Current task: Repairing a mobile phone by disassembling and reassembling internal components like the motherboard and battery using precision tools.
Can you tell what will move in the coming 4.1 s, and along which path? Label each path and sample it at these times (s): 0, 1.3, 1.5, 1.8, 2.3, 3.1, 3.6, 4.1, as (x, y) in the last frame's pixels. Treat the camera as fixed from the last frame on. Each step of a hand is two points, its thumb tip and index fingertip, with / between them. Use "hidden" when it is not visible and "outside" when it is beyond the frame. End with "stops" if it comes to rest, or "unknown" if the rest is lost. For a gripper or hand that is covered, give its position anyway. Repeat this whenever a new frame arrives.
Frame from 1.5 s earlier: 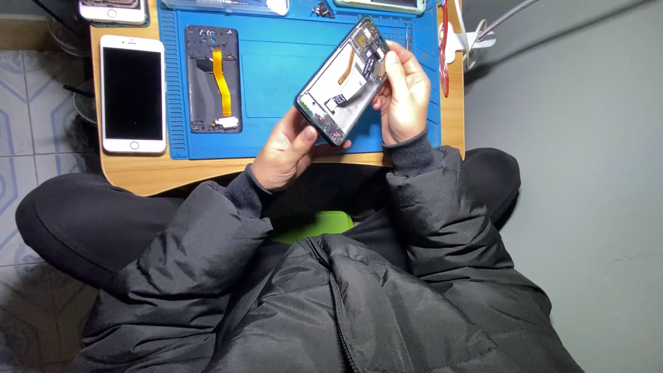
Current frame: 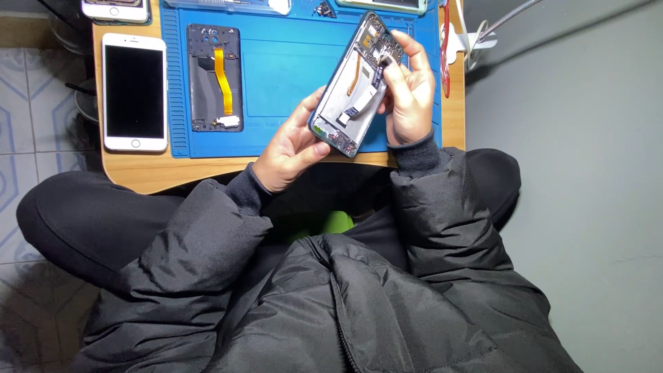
opened phone chassis with exposed motherboard: (357, 85) (325, 99) (332, 104) (339, 118) (338, 122) (288, 65) (292, 65) (293, 56)
left hand: (328, 145)/(327, 88) (308, 105)/(310, 103) (309, 113)/(315, 104) (308, 125)/(321, 116) (310, 136)/(322, 125) (254, 76)/(260, 93) (257, 82)/(266, 82) (289, 94)/(277, 77)
right hand: (386, 62)/(392, 37) (383, 70)/(376, 70) (395, 79)/(373, 60) (400, 99)/(388, 86) (402, 109)/(392, 106) (418, 331)/(393, 340) (342, 325)/(380, 341) (378, 103)/(385, 116)

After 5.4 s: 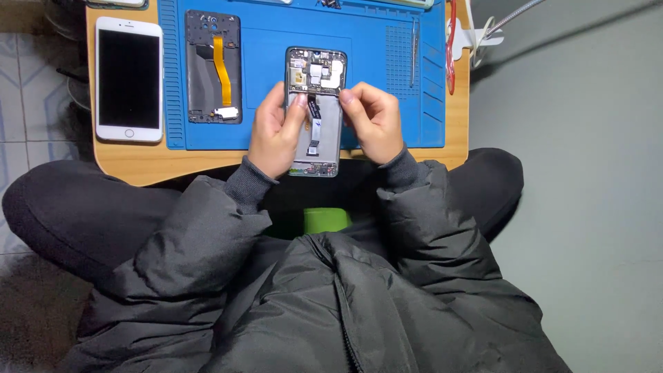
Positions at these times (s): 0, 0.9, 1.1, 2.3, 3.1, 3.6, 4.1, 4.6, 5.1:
opened phone chassis with exposed motherboard: (315, 112) (309, 112) (310, 121) (327, 124) (329, 129) stops
left hand: (302, 91)/(313, 90) (297, 89)/(299, 68) (298, 88)/(304, 67) (327, 123)/(319, 84) (327, 123)/(321, 85) (330, 120)/(325, 84) (328, 124)/(323, 88) stops
right hand: (344, 90)/(342, 114) (337, 70)/(334, 87) (334, 71)/(333, 94) (331, 100)/(336, 69) (328, 106)/(338, 75) stops

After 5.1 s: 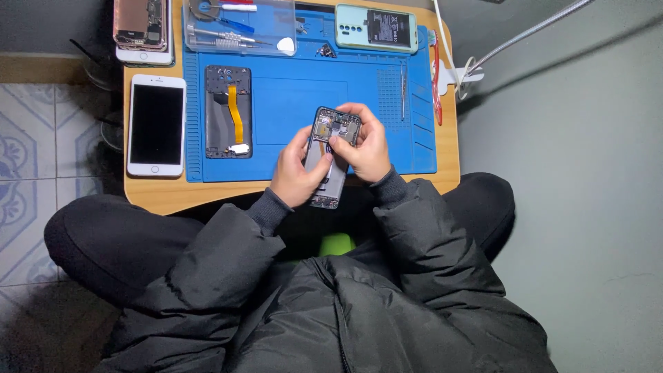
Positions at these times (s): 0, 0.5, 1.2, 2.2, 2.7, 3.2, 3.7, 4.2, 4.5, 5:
opened phone chassis with exposed motherboard: (331, 157) (330, 157) (329, 155) (322, 150) (299, 127) (312, 117) stops
left hand: (328, 155)/(325, 124) (326, 154)/(323, 123) (328, 153)/(324, 120) (314, 134)/(317, 114) (292, 117)/(277, 93) (246, 115)/(222, 92) (298, 152)/(291, 123) (304, 159)/(297, 134) (312, 163)/(299, 136) (314, 167)/(307, 141)
right hand: (330, 138)/(338, 108) (329, 140)/(335, 106) (324, 137)/(332, 107) (349, 109)/(340, 111) (326, 142)/(327, 135) (332, 129)/(333, 127) (332, 134)/(335, 131) (362, 87)/(360, 87) (368, 22)/(371, 14) (367, 28)/(369, 25)

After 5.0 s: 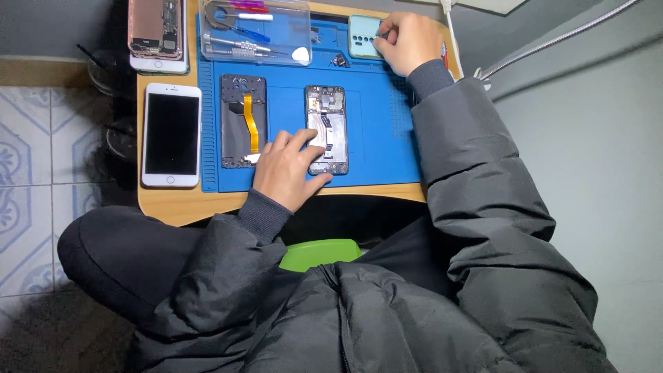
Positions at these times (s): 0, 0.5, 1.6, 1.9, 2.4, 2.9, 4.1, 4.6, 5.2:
black phone battery: (404, 30) (405, 21) (347, 150) (348, 150) (336, 145) (330, 133) (332, 142) stops
left hand: (330, 176)/(322, 150) (330, 172)/(318, 158) (334, 154)/(322, 122) (331, 154)/(328, 123) (323, 144)/(328, 118) (313, 133)/(314, 100) (316, 142)/(318, 116) stops
right hand: (379, 38)/(381, 35) (415, 17)/(419, 19) (346, 119)/(353, 119) (346, 123)/(351, 120) (340, 116)/(341, 114) (334, 107)/(334, 104) (337, 121)/(338, 117) (336, 120)/(333, 109) (337, 121)/(333, 113)

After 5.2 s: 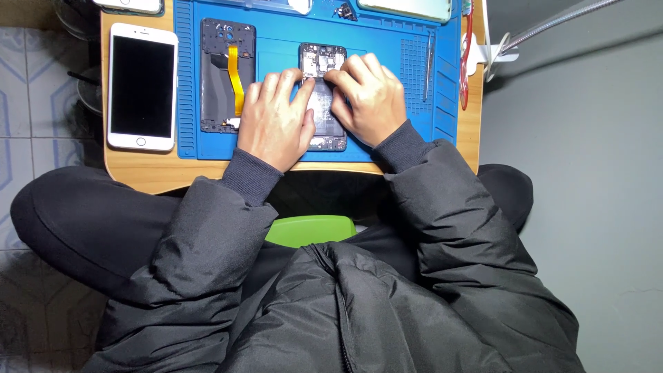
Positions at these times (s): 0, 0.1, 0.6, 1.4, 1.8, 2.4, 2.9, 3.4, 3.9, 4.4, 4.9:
orange flex ribbon cable: (235, 80) (235, 80) (235, 80) (235, 80) (235, 80) (241, 88) (240, 89) (240, 85) (240, 77) (324, 109) (340, 127)
left hand: (311, 111)/(311, 81) (311, 111)/(311, 81) (313, 112)/(309, 83) (322, 115)/(311, 79) (269, 95)/(249, 87) (236, 98)/(232, 94) (240, 112)/(233, 94) (243, 91)/(226, 81) (226, 82)/(222, 80) (318, 114)/(313, 101) (319, 119)/(328, 114)
right hand: (335, 86)/(331, 76) (335, 87)/(331, 75) (335, 86)/(331, 74) (342, 92)/(330, 77) (351, 89)/(352, 63) (384, 77)/(381, 71) (384, 77)/(378, 72) (382, 76)/(377, 73) (383, 78)/(377, 73) (337, 115)/(331, 112) (332, 114)/(337, 97)

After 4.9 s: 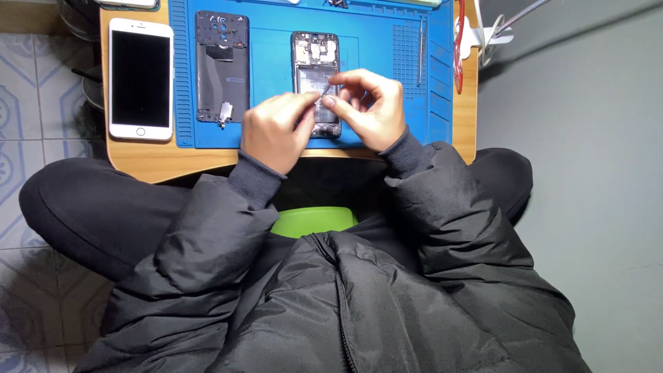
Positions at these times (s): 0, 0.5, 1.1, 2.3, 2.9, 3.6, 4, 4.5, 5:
orange flex ribbon cable: (322, 96) (331, 97) (335, 93) (318, 88) (316, 89) (314, 89) (315, 88) stops
left hand: (312, 104)/(321, 98) (326, 105)/(322, 93) (321, 103)/(325, 107) (308, 137)/(306, 127) (312, 135)/(314, 128) (313, 132)/(312, 128) (314, 128)/(316, 128) stops
right hand: (325, 98)/(330, 81) (338, 91)/(347, 66) (361, 67)/(360, 63) (329, 61)/(323, 56) stops

